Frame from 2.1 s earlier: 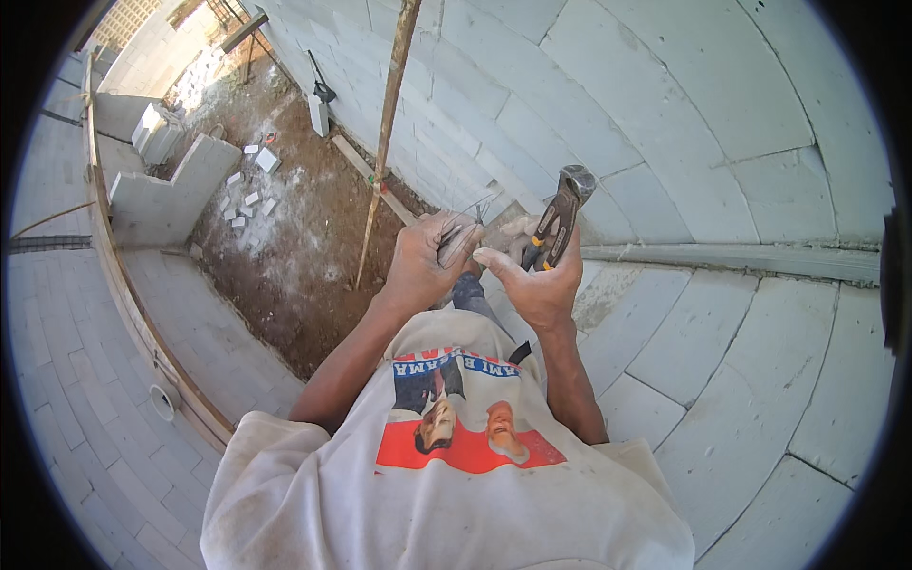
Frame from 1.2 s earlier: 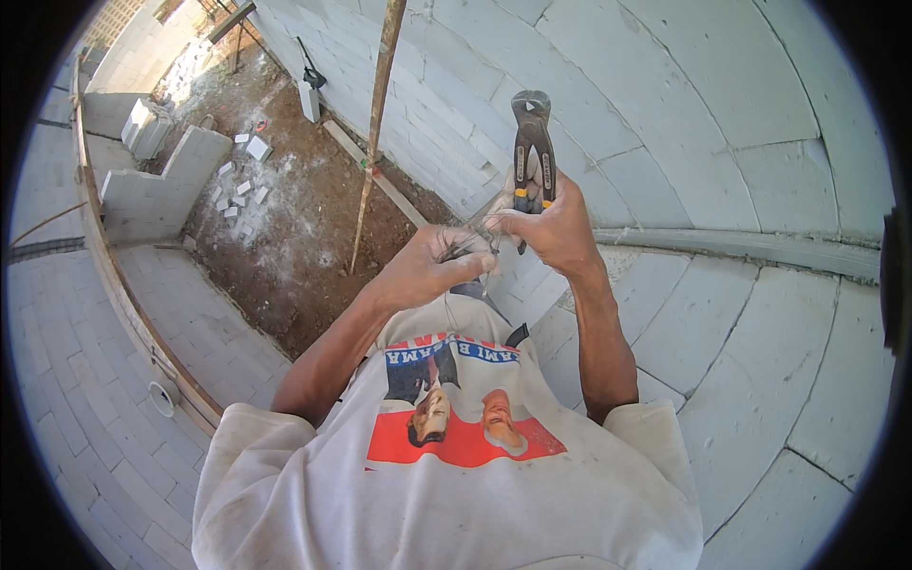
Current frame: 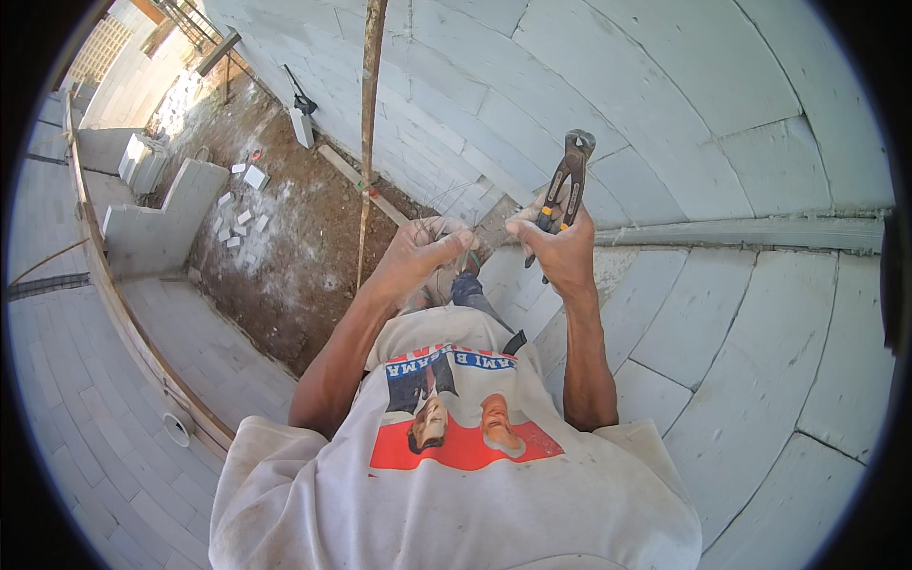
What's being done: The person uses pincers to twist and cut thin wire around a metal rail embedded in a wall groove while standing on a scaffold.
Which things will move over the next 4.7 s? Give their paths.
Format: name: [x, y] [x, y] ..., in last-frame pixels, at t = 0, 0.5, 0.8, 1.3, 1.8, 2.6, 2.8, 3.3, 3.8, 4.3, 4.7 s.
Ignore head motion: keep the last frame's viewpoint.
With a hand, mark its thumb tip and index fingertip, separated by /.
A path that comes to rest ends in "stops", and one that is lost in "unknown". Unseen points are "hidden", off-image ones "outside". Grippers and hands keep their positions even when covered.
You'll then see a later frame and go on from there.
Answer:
steel pincers with yellow-black handles: [564, 188] [517, 190] [578, 175] [500, 216] [498, 215] [520, 215] [514, 216] [546, 208] [484, 214] [513, 183] [527, 171]
bunch of thin tie wire: [453, 237] [456, 240] [423, 239] [427, 232] [435, 231] [461, 218] [457, 221] [427, 222] [420, 221] [428, 216] [442, 223]
left hand: [466, 238]/[468, 243] [470, 246]/[471, 254] [428, 217]/[456, 225] [410, 203]/[452, 205] [421, 207]/[462, 204] [455, 219]/[462, 212] [454, 221]/[463, 217] [443, 229]/[442, 223] [444, 223]/[444, 221] [445, 219]/[444, 213] [450, 226]/[445, 223]
right hand: [511, 225]/[534, 211] [481, 228]/[505, 217] [531, 186]/[541, 186] [465, 240]/[466, 240] [467, 240]/[466, 245] [480, 227]/[477, 229] [476, 227]/[470, 230] [503, 217]/[508, 182] [463, 241]/[471, 173] [475, 200]/[492, 213] [483, 187]/[495, 208]

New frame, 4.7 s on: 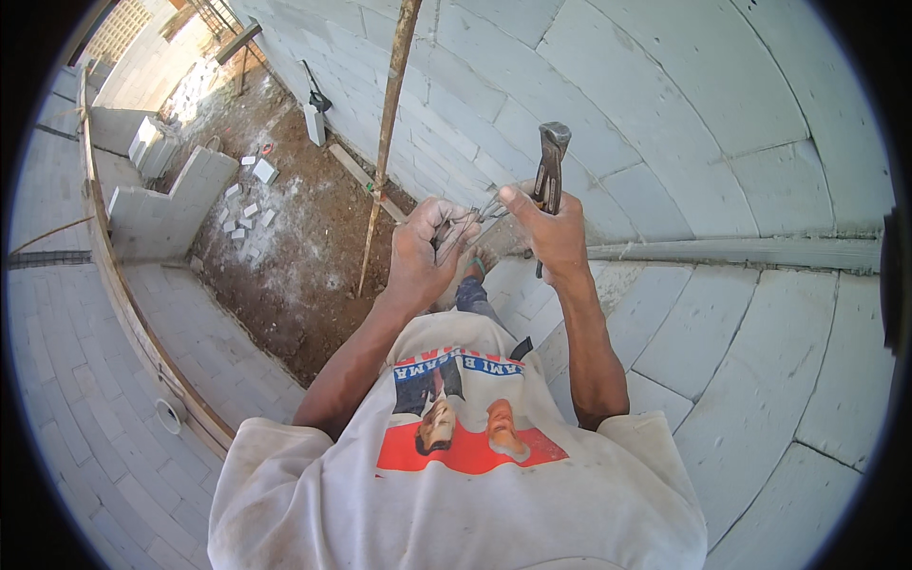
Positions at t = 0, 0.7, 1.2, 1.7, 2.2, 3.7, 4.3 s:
steel pincers with yellow-black handles: [549, 178] [568, 185] [568, 199] [553, 184] [585, 187] [548, 202] [554, 215]
left hand: [471, 226]/[466, 223] [482, 232]/[492, 218] [483, 208]/[482, 225] [482, 209]/[485, 236] [480, 214]/[482, 224] [472, 221]/[478, 225] [475, 222]/[474, 218]
right hand: [506, 190]/[515, 212] [515, 196]/[520, 207] [513, 214]/[523, 218] [520, 203]/[527, 205] [535, 197]/[537, 202] [507, 218]/[506, 226] [505, 223]/[506, 222]

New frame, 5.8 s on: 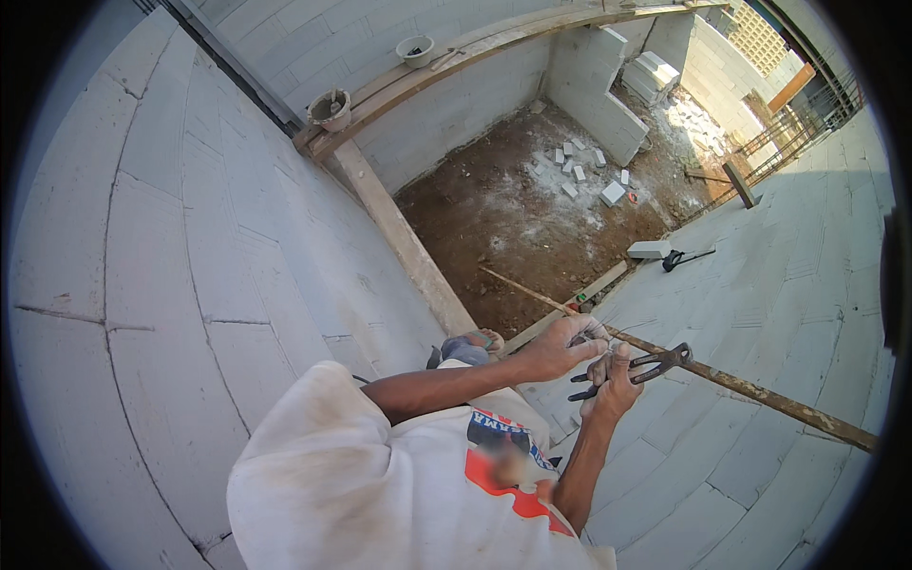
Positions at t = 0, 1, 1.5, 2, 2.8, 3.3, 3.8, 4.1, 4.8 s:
steel pincers with yellow-black handles: [644, 368] [515, 162] [447, 115] [454, 160] [404, 123] [378, 86] [366, 46] [392, 26] [419, 15]
bunch of thin tie wire: [593, 336] [433, 193] [323, 165] [305, 183] [278, 125] [279, 88] [275, 63] [282, 52] [302, 53]
steel nail: hidden [464, 193] [411, 137] [434, 181] [393, 139] [365, 102] [352, 59] hidden hidden
left hand: [604, 348]/[603, 346] [425, 185]/[445, 185] [325, 157]/[334, 155] [312, 173]/[318, 177] [283, 116]/[287, 121] [284, 82]/[286, 84] [279, 59]/[282, 61] [287, 49]/[289, 51] [308, 51]/[308, 53]
right hand: [625, 344]/[617, 361] [477, 169]/[494, 184] [419, 120]/[427, 133] [442, 163]/[446, 172] [397, 128]/[403, 134] [368, 90]/[376, 98] [358, 49]/[362, 56] [385, 29]/[386, 35] [411, 17]/[417, 21]

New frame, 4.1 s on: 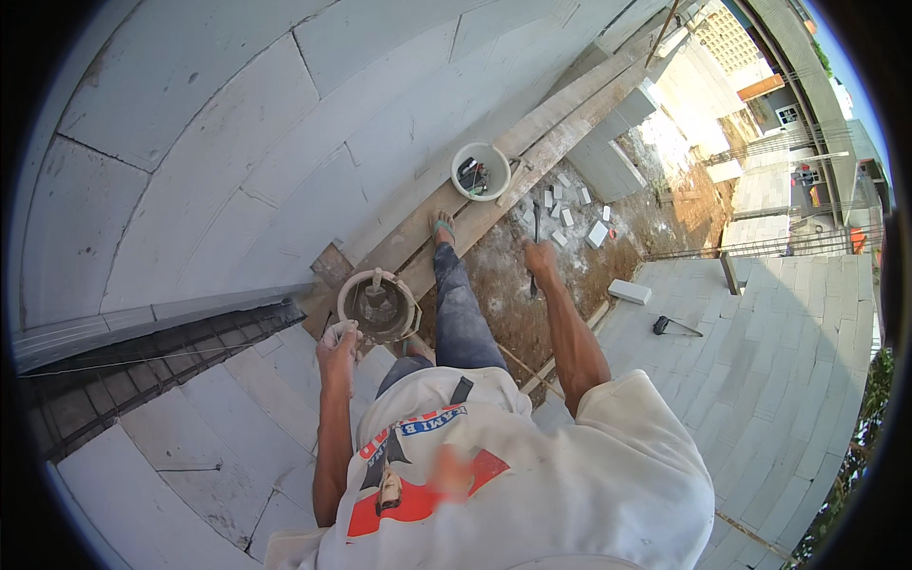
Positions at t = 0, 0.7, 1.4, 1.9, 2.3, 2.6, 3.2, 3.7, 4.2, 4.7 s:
steel pincers with yellow-black handles: [537, 235] [526, 148] [451, 237] [495, 249] [463, 206] [433, 239] [447, 247] [568, 288] [533, 253] [526, 250]
bunch of thin tie wire: [341, 333] [376, 310] [403, 265] [386, 295] [360, 273] [356, 273] [388, 273] [475, 180] [484, 257] [425, 261]
left hand: [352, 326]/[354, 324] [386, 302]/[388, 306] [404, 261]/[412, 260] [380, 274]/[400, 269] [349, 241]/[378, 238] [332, 243]/[368, 232] [387, 281]/[391, 247] [500, 191]/[485, 173] [486, 251]/[498, 252] [433, 259]/[437, 254]
right hand: [523, 237]/[528, 256] [514, 149]/[520, 158] [428, 255]/[433, 260] [468, 258]/[466, 270] [444, 216]/[443, 219] [409, 263]/[414, 270] [420, 265]/[422, 270] [542, 290]/[538, 292] [507, 264]/[500, 268] [488, 265]/[483, 262]

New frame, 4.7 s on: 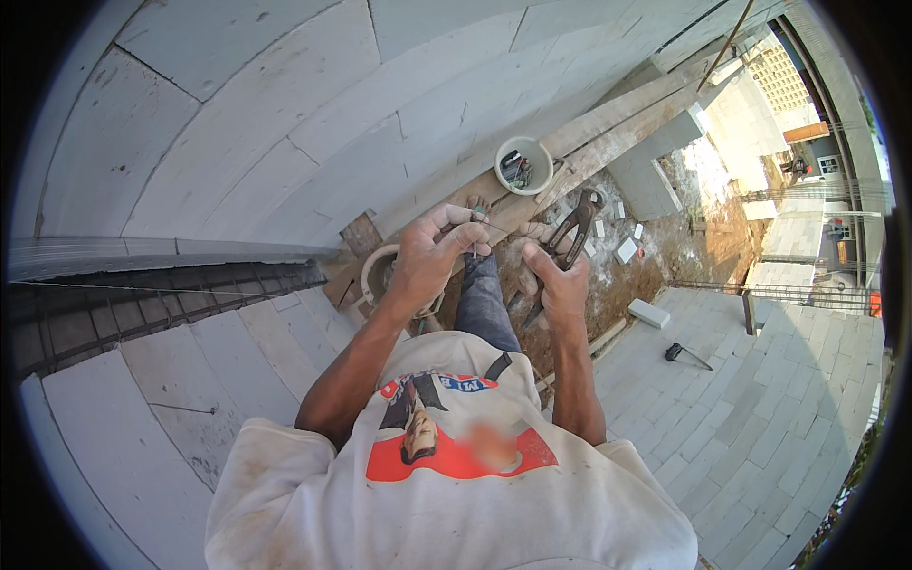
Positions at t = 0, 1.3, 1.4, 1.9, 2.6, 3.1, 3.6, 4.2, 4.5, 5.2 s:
steel pincers with yellow-black handles: [570, 234] [582, 231] [541, 225] [565, 249] [586, 251] [570, 285] [569, 262] [561, 286] [605, 266] [620, 240]
bunch of thin tie wire: [470, 225] [495, 237] [484, 242] [514, 274] [517, 261] [510, 248] [496, 239] [478, 230] [475, 235] [502, 260]
left hand: [479, 224]/[482, 221] [491, 245]/[487, 240] [489, 247]/[484, 244] [522, 279]/[515, 280] [518, 263]/[511, 266] [514, 245]/[517, 247] [495, 233]/[506, 234] [478, 230]/[486, 227] [478, 233]/[488, 223] [498, 252]/[505, 245]
right hand: [530, 241]/[525, 239] [528, 254]/[537, 228] [509, 256]/[516, 240] [542, 274]/[548, 267] [552, 265]/[557, 255] [525, 282]/[537, 263] [531, 265]/[541, 245] [508, 287]/[513, 274] [556, 263]/[564, 263] [574, 238]/[577, 241]

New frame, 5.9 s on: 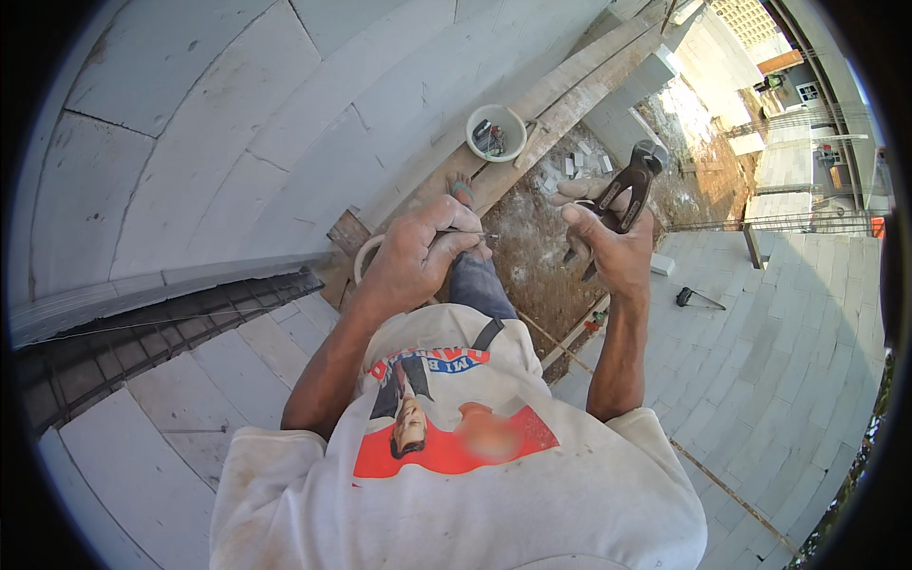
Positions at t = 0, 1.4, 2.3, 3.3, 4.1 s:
steel pincers with yellow-black handles: [623, 197] [538, 231] [555, 217] [582, 192] [581, 188]
bunch of thin tie wire: [473, 235] [465, 201] [463, 188] [483, 192] [460, 217]
left hand: [467, 236]/[474, 236] [468, 205]/[463, 206] [464, 185]/[462, 182] [485, 201]/[484, 179] [473, 225]/[474, 204]
right hand: [574, 199]/[576, 190] [498, 242]/[503, 228] [500, 228]/[515, 209] [530, 199]/[537, 197] [526, 204]/[541, 200]

